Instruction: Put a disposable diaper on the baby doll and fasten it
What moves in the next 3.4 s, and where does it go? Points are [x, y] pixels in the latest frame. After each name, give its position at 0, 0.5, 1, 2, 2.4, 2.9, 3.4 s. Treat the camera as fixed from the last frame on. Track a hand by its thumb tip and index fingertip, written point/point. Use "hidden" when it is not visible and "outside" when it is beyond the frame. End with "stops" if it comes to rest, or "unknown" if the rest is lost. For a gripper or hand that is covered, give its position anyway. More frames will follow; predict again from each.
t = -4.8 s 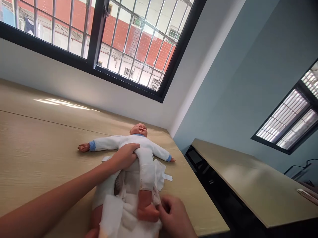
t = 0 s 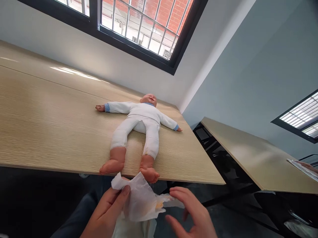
white disposable diaper: [139, 209] [125, 237] outside outside outside outside outside
left hand: [129, 187]/[133, 183] [114, 186]/[120, 182] [119, 207]/[119, 193] [93, 232]/[117, 186] [101, 233]/outside [94, 236]/outside [114, 197]/[115, 178]
right hand: [171, 213]/[168, 195] [151, 206]/[147, 213] [147, 204]/[144, 211] [150, 208]/[147, 215] [148, 210]/[146, 218] [149, 209]/[148, 216] [153, 206]/[148, 207]

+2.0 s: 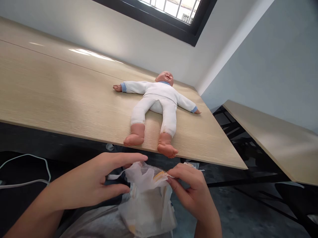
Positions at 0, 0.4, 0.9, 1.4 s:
left hand: [123, 186]/[140, 156] [130, 188]/[130, 198] [125, 189]/[116, 195] [138, 164]/[137, 149]

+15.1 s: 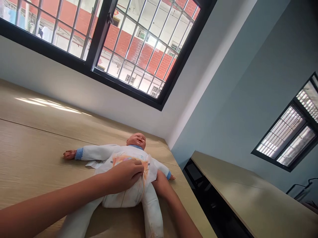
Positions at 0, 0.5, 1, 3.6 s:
right hand: [143, 181]/[143, 175] [143, 178]/[142, 172] [150, 177]/[150, 178] [145, 169]/[144, 177]

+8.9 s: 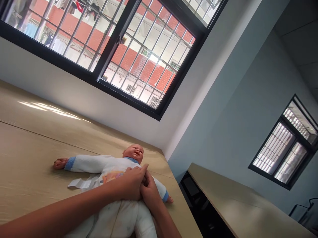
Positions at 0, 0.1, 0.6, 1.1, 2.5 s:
left hand: [141, 193]/[150, 169] [140, 194]/[149, 169] [113, 161]/[111, 164] [90, 186]/[88, 178] [105, 173]/[97, 173]
right hand: [134, 182]/[135, 170] [135, 183]/[135, 173] [139, 182]/[140, 180] [117, 180]/[110, 182] [119, 177]/[118, 170]

